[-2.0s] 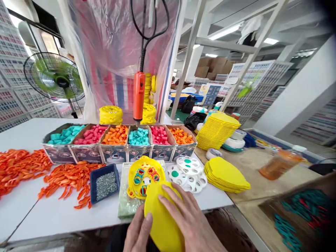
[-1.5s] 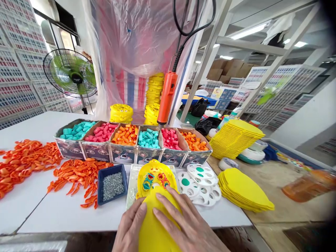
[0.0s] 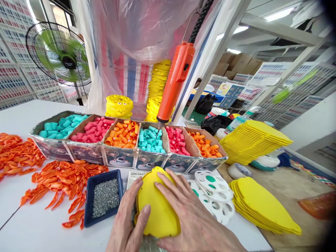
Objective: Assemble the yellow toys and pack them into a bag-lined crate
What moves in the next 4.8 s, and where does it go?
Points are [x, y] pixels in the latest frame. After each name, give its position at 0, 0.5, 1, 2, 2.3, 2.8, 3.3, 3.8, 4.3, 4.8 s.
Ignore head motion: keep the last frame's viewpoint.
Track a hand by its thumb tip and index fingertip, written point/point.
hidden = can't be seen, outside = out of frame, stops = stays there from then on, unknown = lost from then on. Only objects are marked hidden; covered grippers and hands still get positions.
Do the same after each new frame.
left hand: [153, 225]/[143, 183] [150, 218]/[141, 182] [144, 211]/[140, 182] [150, 204]/[151, 179] [152, 221]/[152, 180] [156, 226]/[152, 179] [154, 226]/[151, 181] [151, 213]/[154, 184] [123, 194]/[127, 183] [111, 202]/[114, 201]

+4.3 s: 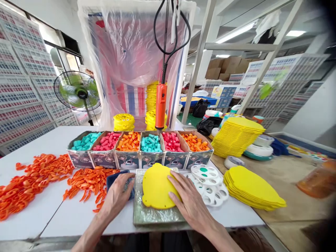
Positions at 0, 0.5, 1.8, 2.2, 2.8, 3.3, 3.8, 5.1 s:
orange electric screwdriver: [161, 106] [161, 106] [161, 106] [152, 107] [161, 120] [161, 127] [160, 128] [171, 125]
left hand: [133, 182]/[136, 177] [126, 194]/[128, 193] [129, 182]/[127, 188] [134, 176]/[133, 183] [144, 180]/[144, 184] [148, 182]/[147, 186] [150, 185]/[151, 189] [149, 177]/[149, 182]
right hand: [171, 193]/[167, 178] [174, 196]/[171, 180] [176, 175]/[174, 163] [146, 113]/[152, 105] [145, 125]/[149, 115] [146, 131]/[150, 124] [147, 132]/[149, 124] [158, 129]/[161, 121]

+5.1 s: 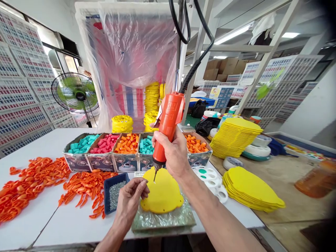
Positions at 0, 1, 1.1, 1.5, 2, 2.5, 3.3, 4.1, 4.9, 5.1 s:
left hand: [146, 180]/[147, 185] [154, 165]/[153, 171] stops

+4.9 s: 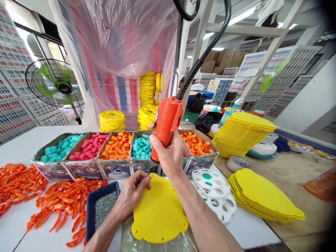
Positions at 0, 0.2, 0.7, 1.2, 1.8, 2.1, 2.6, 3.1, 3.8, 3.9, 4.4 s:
orange electric screwdriver: [165, 130] [164, 130] [165, 130] [163, 132] [162, 133] [167, 123] [180, 124] [179, 129] [178, 131] [178, 130] [191, 129]
left hand: [149, 176]/[148, 184] [149, 176]/[148, 185] [149, 177]/[148, 184] [149, 177]/[148, 184] [149, 177]/[148, 185] [149, 176]/[148, 186] [151, 187]/[152, 196] [153, 192]/[154, 199] [154, 194]/[155, 198] [154, 194]/[155, 198] [156, 192]/[158, 195]
right hand: [151, 136]/[155, 127] [150, 136]/[153, 128] [150, 136]/[153, 128] [149, 138]/[153, 130] [148, 141]/[150, 133] [153, 133]/[155, 122] [158, 134]/[164, 119] [157, 139]/[163, 123] [156, 142]/[162, 125] [156, 141]/[163, 125] [171, 139]/[176, 125]

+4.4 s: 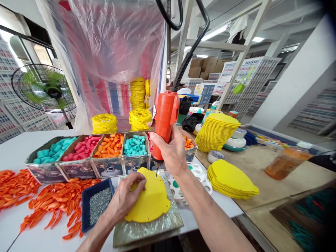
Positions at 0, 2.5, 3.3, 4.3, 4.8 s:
orange electric screwdriver: [165, 126] [168, 135] [172, 135] [169, 138] [169, 139]
left hand: [144, 181]/[146, 184] [157, 194]/[163, 196] [159, 193]/[161, 199] stops
right hand: [151, 134]/[155, 124] [156, 141]/[158, 131] [160, 142]/[162, 131] [159, 143]/[161, 135] [157, 145]/[159, 137]

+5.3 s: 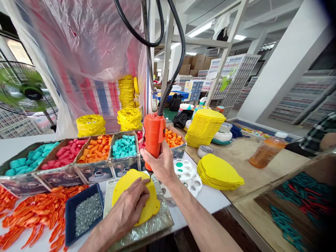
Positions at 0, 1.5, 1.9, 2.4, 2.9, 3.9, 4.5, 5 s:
orange electric screwdriver: [153, 141] [155, 140] [155, 141] [162, 142] [169, 152] [167, 160] [177, 138] [161, 129]
left hand: [146, 194]/[148, 201] [148, 193]/[149, 199] [149, 193]/[150, 199] [151, 186]/[154, 190] [158, 193]/[164, 194] [157, 194]/[167, 181] [157, 183]/[161, 188] [149, 190]/[150, 194]
right hand: [140, 150]/[143, 140] [139, 152]/[143, 140] [140, 153]/[143, 139] [147, 156]/[152, 144] [151, 170]/[155, 160] [148, 178]/[151, 172] [157, 155]/[161, 137] [142, 141]/[148, 124]

